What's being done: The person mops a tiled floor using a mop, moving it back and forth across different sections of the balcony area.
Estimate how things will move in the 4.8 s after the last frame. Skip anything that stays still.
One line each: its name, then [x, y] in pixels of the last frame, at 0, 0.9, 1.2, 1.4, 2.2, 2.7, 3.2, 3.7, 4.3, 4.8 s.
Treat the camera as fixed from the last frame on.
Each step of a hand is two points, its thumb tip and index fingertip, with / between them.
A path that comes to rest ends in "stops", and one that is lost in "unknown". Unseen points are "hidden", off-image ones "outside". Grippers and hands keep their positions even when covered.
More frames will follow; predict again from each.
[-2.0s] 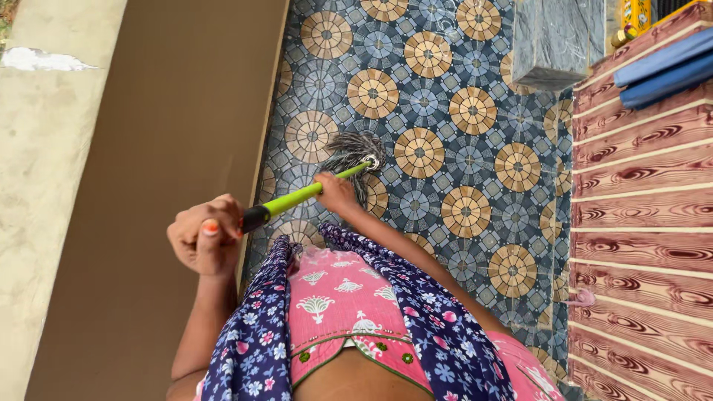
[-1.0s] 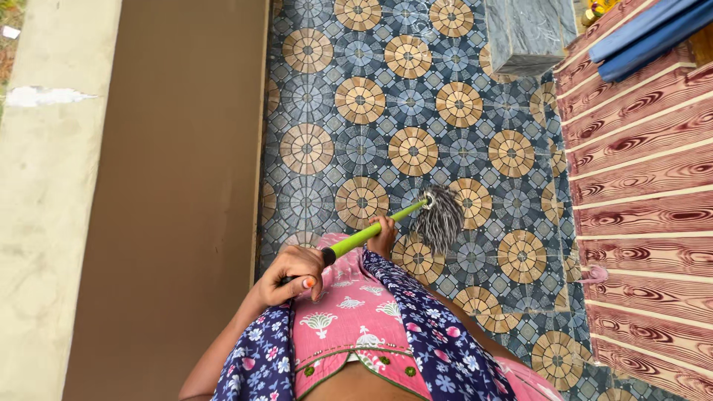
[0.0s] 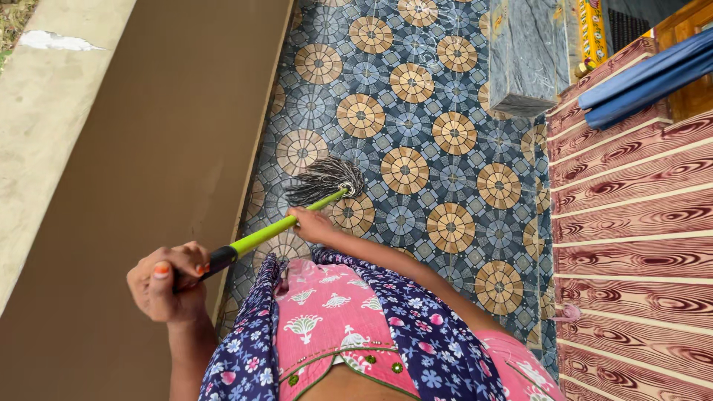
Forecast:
string mop with lime green handle: [292, 221] [486, 266] [430, 250] [362, 238] [257, 274] [433, 255] [528, 345] [493, 315] [492, 191] [413, 264]
left hand: [158, 268]/[190, 277] [462, 244]/[452, 263] [381, 263]/[377, 282] [298, 298]/[302, 314] [46, 391]/[94, 377] [398, 226]/[400, 244] [548, 293]/[523, 306] [548, 233]/[518, 235] [529, 88]/[495, 113] [419, 152]/[396, 169]
right hand: [294, 228]/[289, 218] [466, 262]/[468, 261] [410, 245]/[412, 244] [352, 238]/[351, 231] [258, 279]/[252, 263] [409, 255]/[416, 243] [483, 337]/[501, 336] [445, 315]/[461, 318] [438, 210]/[455, 203] [387, 264]/[405, 269]

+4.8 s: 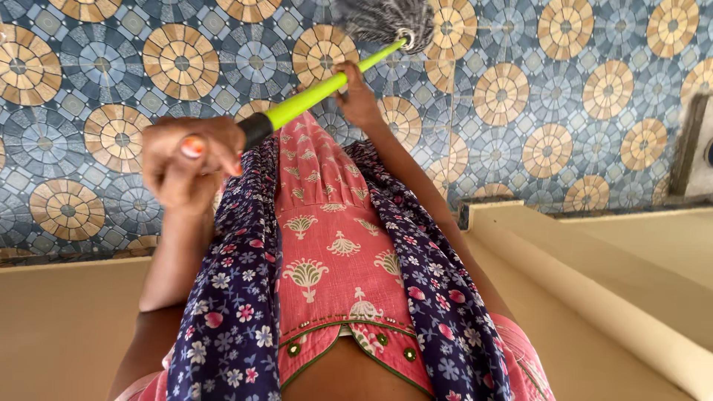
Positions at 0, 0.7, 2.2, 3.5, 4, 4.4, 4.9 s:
string mop with lime green handle: [343, 79] [366, 249] [350, 244] [151, 346] [226, 262] [346, 249] [347, 220]
left hand: [187, 148]/[228, 166] [254, 349]/[265, 349] [240, 305]/[253, 306] outside outside [228, 290]/[254, 294] [313, 351]/[307, 339]
right hand: [333, 92]/[337, 69] [361, 220]/[371, 212] [351, 204]/[358, 193] [191, 281]/[184, 266] [246, 219]/[248, 205] [340, 221]/[357, 194] [339, 198]/[358, 168]

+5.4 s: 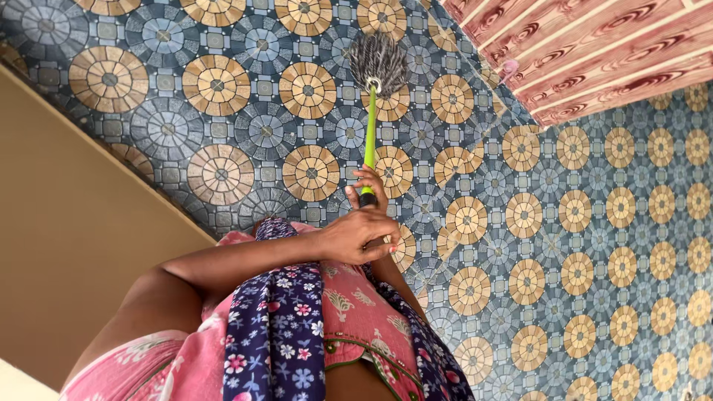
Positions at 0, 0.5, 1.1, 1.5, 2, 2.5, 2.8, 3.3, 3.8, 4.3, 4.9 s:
string mop with lime green handle: [370, 150] [308, 159] [347, 162] [418, 70] [543, 121] [541, 156] [522, 159] [665, 240] [710, 327] outside outside
left hand: [394, 249]/[394, 242] [331, 183]/[311, 135] [355, 169]/[350, 149] [399, 111]/[408, 89] [509, 167]/[517, 166] [502, 198]/[507, 189] [495, 198]/[500, 172] [605, 265]/[622, 264] [641, 346]/[646, 343] [688, 346]/[683, 338] [702, 310]/[702, 305]
right hand: [347, 188]/[359, 177] [368, 213]/[373, 208] [469, 225]/[458, 212] [476, 131]/[477, 125] [594, 137]/[587, 134] [687, 241]/[668, 236] [600, 224]/[594, 218] [709, 295]/outside outside outside outside

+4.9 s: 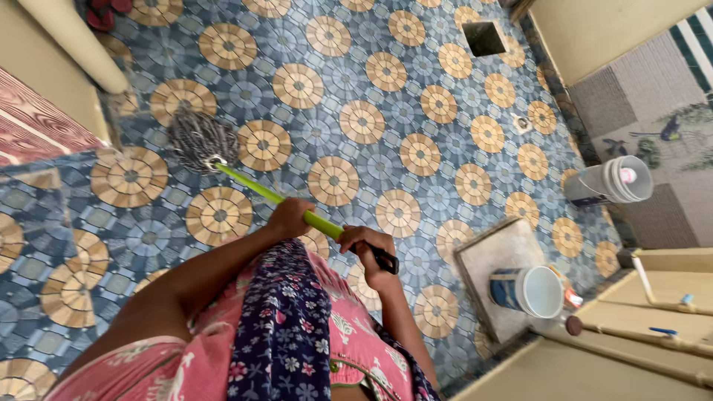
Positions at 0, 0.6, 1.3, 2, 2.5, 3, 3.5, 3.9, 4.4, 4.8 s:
string mop with lime green handle: [284, 204] [388, 195] [496, 176] [510, 144] [526, 145] [564, 141] [542, 180] [521, 208] [397, 328] outside
left hand: [313, 221]/[309, 216] [400, 234]/[390, 227] [499, 233]/[493, 228] [489, 190]/[485, 182] [501, 182]/[512, 169] unknown
right hand: [361, 244]/[346, 246] [454, 258]/[447, 256] [596, 183]/[589, 184] [572, 178]/[571, 169] [553, 179]/[549, 171] [586, 178]/[582, 169] [600, 205]/[597, 198] [638, 219]/[627, 218] [497, 334]/[496, 341] outside

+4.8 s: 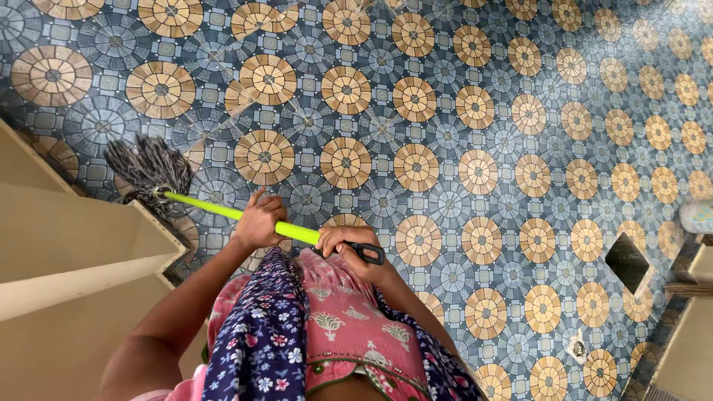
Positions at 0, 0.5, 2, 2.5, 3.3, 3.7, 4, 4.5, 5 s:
string mop with lime green handle: [247, 218] [357, 184] [242, 80] outside outside outside outside outside outside
left hand: [288, 227]/[284, 219] [391, 210]/[380, 207] [283, 99]/[274, 99] [302, 1]/outside outside outside outside outside outside
right hand: [339, 248]/[330, 252] [415, 240]/[397, 233] [334, 29]/[326, 38] outside outside outside outside outside outside

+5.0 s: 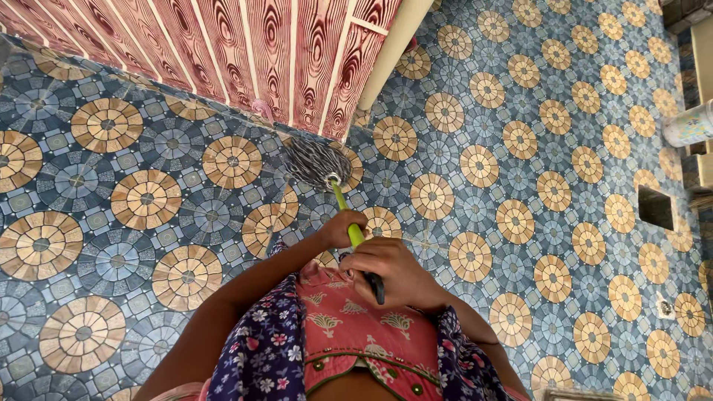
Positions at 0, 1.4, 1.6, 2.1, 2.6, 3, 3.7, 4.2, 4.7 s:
string mop with lime green handle: [346, 216] [179, 372] [139, 386] [51, 259] outside outside outside outside outside
left hand: [364, 235]/[356, 230] [225, 329]/[218, 330] [199, 331]/[187, 333] [145, 229]/[138, 227] [89, 209]/[83, 209] outside outside outside outside
right hand: [356, 276]/[348, 270] [238, 306]/[236, 316] [181, 313]/[182, 322] [97, 277]/[86, 285] outside outside outside outside outside

